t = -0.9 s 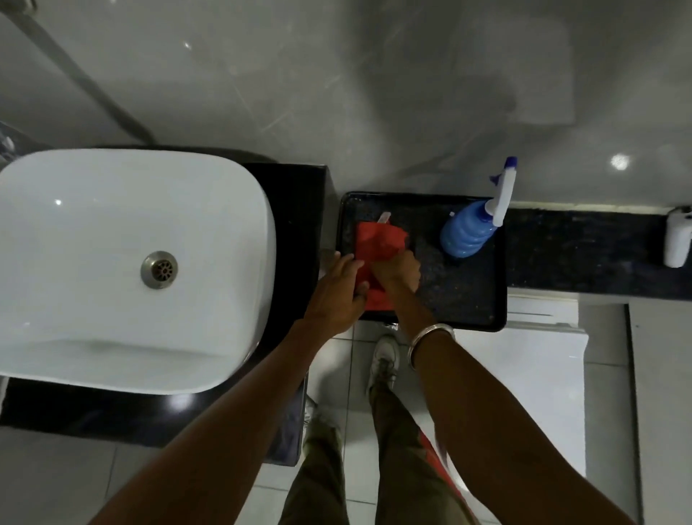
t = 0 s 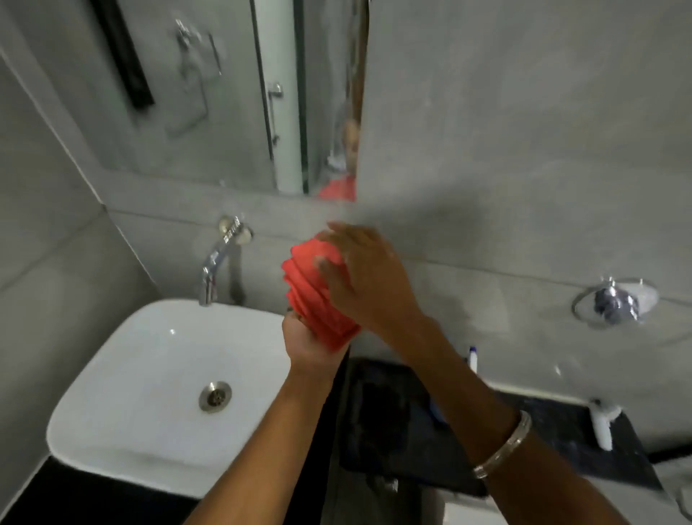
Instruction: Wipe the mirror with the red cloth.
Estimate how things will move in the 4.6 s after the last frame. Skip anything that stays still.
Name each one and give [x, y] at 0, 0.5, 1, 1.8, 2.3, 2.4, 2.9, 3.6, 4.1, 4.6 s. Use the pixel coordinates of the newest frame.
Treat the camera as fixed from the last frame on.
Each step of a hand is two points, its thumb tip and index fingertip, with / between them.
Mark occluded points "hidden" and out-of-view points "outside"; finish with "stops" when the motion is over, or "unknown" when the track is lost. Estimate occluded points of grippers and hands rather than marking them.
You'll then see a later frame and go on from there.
red cloth: [320, 292] outside outside outside outside outside outside [334, 87] outside outside
left hand: [309, 280]/[315, 257] outside unknown
right hand: [319, 255]/[317, 235] outside outside outside outside outside outside outside outside unknown

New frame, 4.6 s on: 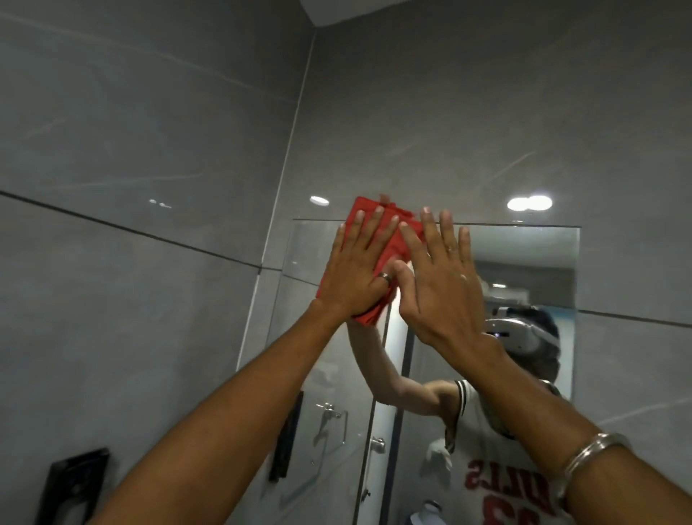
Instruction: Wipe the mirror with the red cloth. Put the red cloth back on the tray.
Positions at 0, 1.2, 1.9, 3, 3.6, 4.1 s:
red cloth: [368, 258] [251, 511] outside [533, 515] outside hidden
left hand: [394, 263]/[389, 219] [271, 510]/[258, 464] outside outside/[554, 454] outside unknown
right hand: [398, 259]/[411, 218] outside/[375, 479] outside [690, 499]/[673, 427] outside unknown

